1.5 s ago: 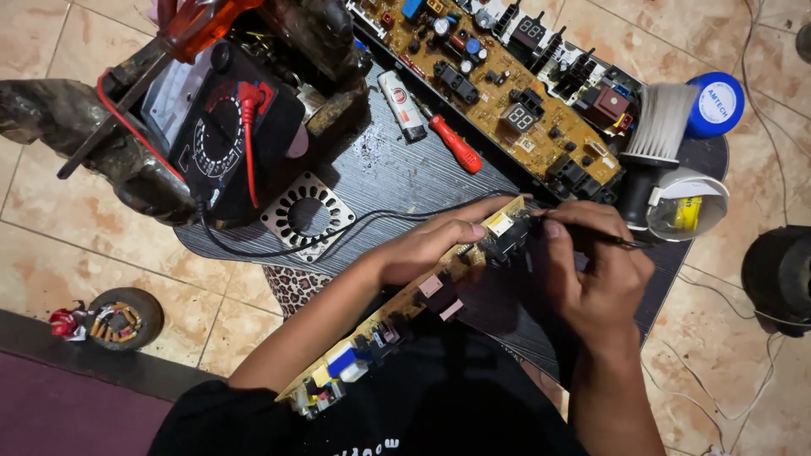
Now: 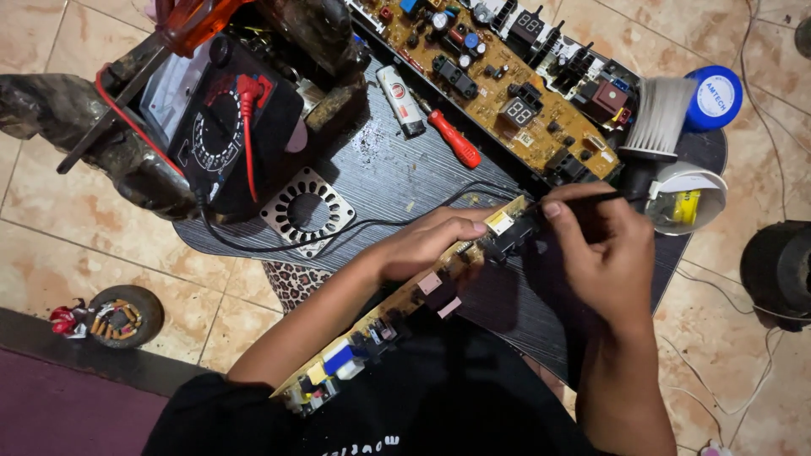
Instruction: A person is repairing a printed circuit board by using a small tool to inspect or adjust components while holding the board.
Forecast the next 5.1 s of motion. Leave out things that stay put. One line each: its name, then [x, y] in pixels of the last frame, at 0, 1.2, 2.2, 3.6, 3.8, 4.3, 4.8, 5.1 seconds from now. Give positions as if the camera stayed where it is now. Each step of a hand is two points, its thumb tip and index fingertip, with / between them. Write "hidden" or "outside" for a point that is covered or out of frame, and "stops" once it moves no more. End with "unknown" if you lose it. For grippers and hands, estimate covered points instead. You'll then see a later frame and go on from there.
long yellow circuit board: [405, 303] [406, 310] [405, 302] [405, 302] [409, 303] [455, 324] [426, 306] [414, 300]
black multimeter test probe: [583, 201] [577, 196] [580, 235] [596, 228] [587, 232] [626, 244] [626, 252] [618, 234]
left hand: [470, 225]/[503, 209] [481, 234]/[516, 222] [461, 221]/[490, 224] [462, 218]/[491, 215] [490, 221]/[516, 209] [556, 261]/[564, 195] [497, 229]/[527, 196] [472, 216]/[504, 199]
right hand: [554, 202]/[550, 200] [552, 198]/[545, 198] [539, 225]/[537, 225] [566, 209]/[563, 209] [551, 213]/[552, 216] [589, 228]/[585, 228] [594, 223]/[594, 219] [587, 220]/[583, 216]

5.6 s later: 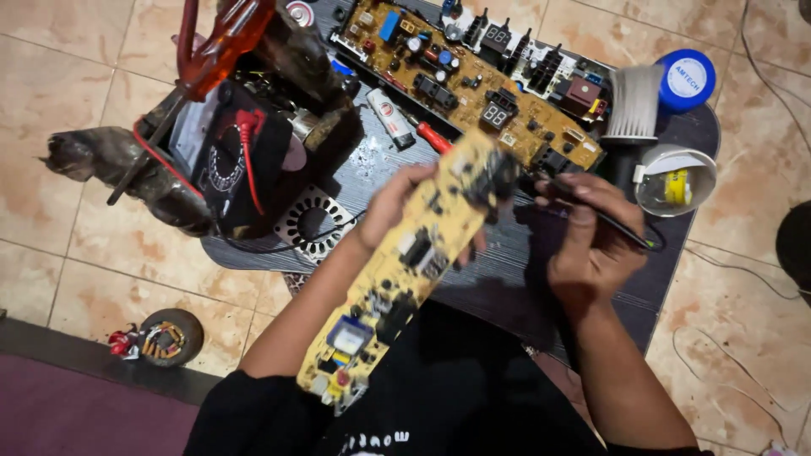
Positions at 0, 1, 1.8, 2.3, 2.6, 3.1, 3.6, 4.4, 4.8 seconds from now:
long yellow circuit board: [403, 269] [462, 186] [471, 217] [493, 258] [455, 268] [445, 167] [460, 97] [475, 106] [472, 103]
black multimeter test probe: [599, 213] [582, 228] [548, 228] [528, 229] [537, 233] [552, 240] [568, 247] [538, 202] [533, 190]
left hand: [433, 166]/[472, 155] [420, 78]/[498, 60] [308, 223]/[385, 159] [405, 223]/[469, 250] [445, 282]/[474, 303] [387, 176]/[464, 179] [432, 88]/[495, 92] [467, 130]/[475, 151] [466, 132]/[471, 144]
right hand: [584, 202]/[579, 195] [549, 218]/[532, 210] [500, 281]/[549, 210] [519, 307]/[500, 219] [486, 322]/[457, 228] [573, 199]/[539, 205] [544, 249]/[542, 232] [513, 190]/[513, 185] [496, 182]/[505, 176]

